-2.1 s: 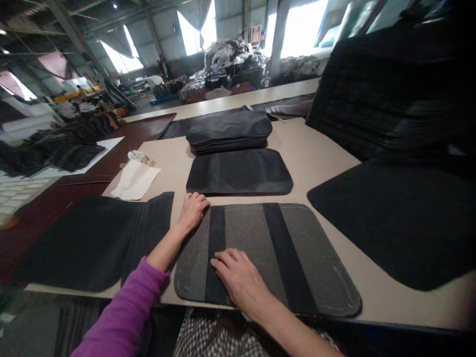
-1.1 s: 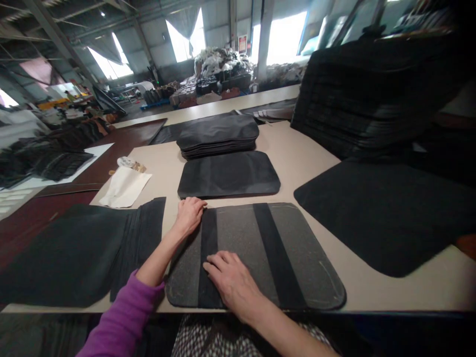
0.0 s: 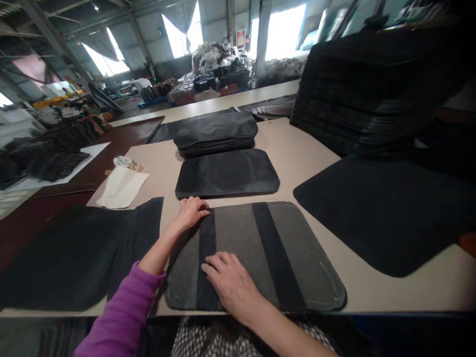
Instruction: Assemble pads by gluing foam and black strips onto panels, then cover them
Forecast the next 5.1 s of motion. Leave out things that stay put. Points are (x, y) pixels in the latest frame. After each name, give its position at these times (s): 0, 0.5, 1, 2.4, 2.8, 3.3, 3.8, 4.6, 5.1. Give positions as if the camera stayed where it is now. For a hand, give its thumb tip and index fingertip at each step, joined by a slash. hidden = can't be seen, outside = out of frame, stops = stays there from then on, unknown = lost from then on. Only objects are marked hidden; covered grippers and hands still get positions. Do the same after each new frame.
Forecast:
left hand: (208, 212)/(207, 209) (208, 211)/(205, 212) (209, 211)/(211, 210) (209, 211)/(208, 209) (202, 206)/(207, 203) (218, 240)/(218, 217) (219, 242)/(217, 217) (223, 253)/(223, 240) (274, 263)/(276, 254)
right hand: (212, 275)/(202, 268) (211, 275)/(201, 268) (212, 275)/(201, 268) (212, 276)/(201, 268) (211, 275)/(202, 268) (212, 277)/(202, 269) (210, 308)/(202, 294) (469, 273)/(455, 268) (371, 240)/(369, 244)

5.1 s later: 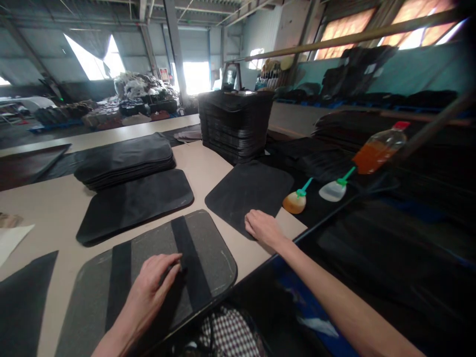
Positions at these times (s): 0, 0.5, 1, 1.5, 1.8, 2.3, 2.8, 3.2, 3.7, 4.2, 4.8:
black fabric cover with printed lettering: (249, 194) (249, 193) (251, 184) (223, 228) (227, 230) (223, 230) (166, 260) (165, 269) stops
left hand: (177, 270)/(182, 261) (205, 260)/(209, 256) (219, 243)/(219, 234) (212, 242)/(212, 248) (212, 248)/(212, 242) (179, 251)/(178, 243) (78, 302)/(73, 296) (83, 311)/(75, 311) (81, 316)/(74, 317) (81, 319)/(73, 320) (80, 318)/(71, 323)
right hand: (247, 221)/(248, 223) (252, 225)/(251, 227) (259, 213)/(257, 214) (244, 219)/(242, 221) (251, 193)/(256, 189) (254, 190)/(258, 190) (217, 225)/(223, 225) (210, 234)/(215, 230) (209, 235)/(217, 236) stops

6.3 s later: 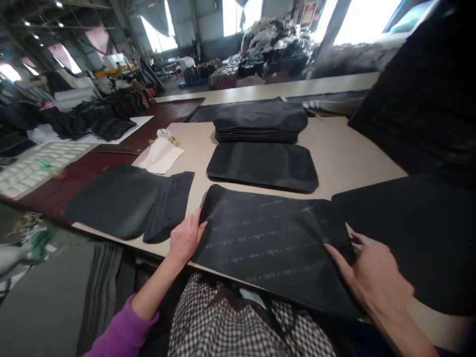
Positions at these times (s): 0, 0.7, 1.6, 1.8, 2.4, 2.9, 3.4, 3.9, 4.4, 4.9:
right hand: (332, 244)/(354, 233) (343, 247)/(326, 229) (318, 230)/(318, 207) (323, 230)/(325, 208) (259, 268)/(248, 252) (232, 253)/(225, 242) stops

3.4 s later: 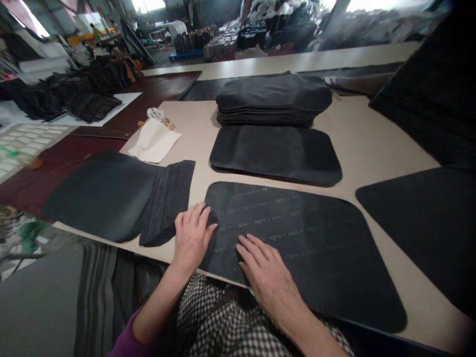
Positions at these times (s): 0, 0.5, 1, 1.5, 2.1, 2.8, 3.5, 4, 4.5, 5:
left hand: (212, 223)/(210, 209) (211, 222)/(206, 204) (207, 217)/(205, 199) (210, 219)/(210, 200) (210, 219)/(208, 199) (209, 241)/(210, 221) (208, 236)/(205, 220) (207, 246)/(208, 231) (203, 248)/(206, 230) (229, 197)/(231, 180)
right hand: (246, 261)/(236, 246) (246, 262)/(236, 247) (246, 261)/(236, 247) (245, 261)/(236, 247) (245, 261)/(236, 247) (244, 261)/(236, 247) (244, 261)/(236, 247) (248, 265)/(239, 249) (305, 312)/(311, 265) (346, 227)/(347, 202)

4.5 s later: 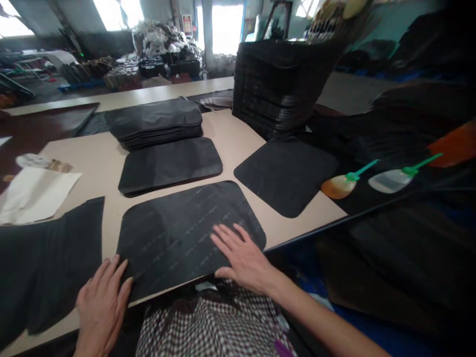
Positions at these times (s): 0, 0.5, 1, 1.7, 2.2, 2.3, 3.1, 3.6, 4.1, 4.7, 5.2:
black fabric cover with printed lettering: (193, 232) (193, 232) (193, 232) (193, 232) (193, 232) (193, 232) (195, 230) (198, 233) (196, 233) (198, 240) (195, 247)
left hand: (128, 279)/(128, 260) (141, 217)/(141, 200) (141, 215)/(134, 201) (147, 220)/(142, 205) (178, 256)/(171, 232) (157, 273)/(148, 247) (140, 214)/(136, 206) (139, 219)/(129, 213) (134, 219)/(131, 208) (155, 219)/(152, 212) (129, 265)/(134, 268)
right hand: (214, 274)/(212, 237) (225, 199)/(224, 183) (225, 190)/(229, 177) (224, 199)/(224, 184) (206, 244)/(207, 221) (226, 243)/(229, 219) (229, 191)/(228, 182) (226, 189)/(228, 183) (239, 199)/(237, 197) (240, 199)/(238, 192) (243, 201)/(242, 202)

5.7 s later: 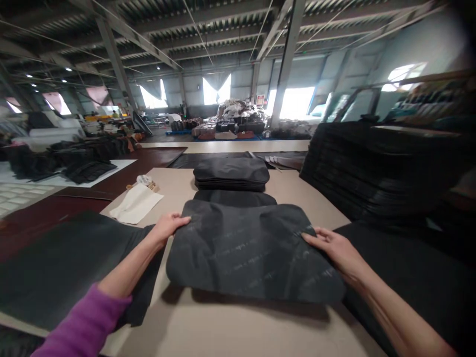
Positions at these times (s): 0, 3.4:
black fabric cover with printed lettering: (249, 248) (244, 174)
plain black rounded panel: (234, 199) (238, 319)
left hand: (193, 217)/(188, 223) (151, 297)/(153, 291)
right hand: (302, 234)/(302, 233) (338, 334)/(321, 305)

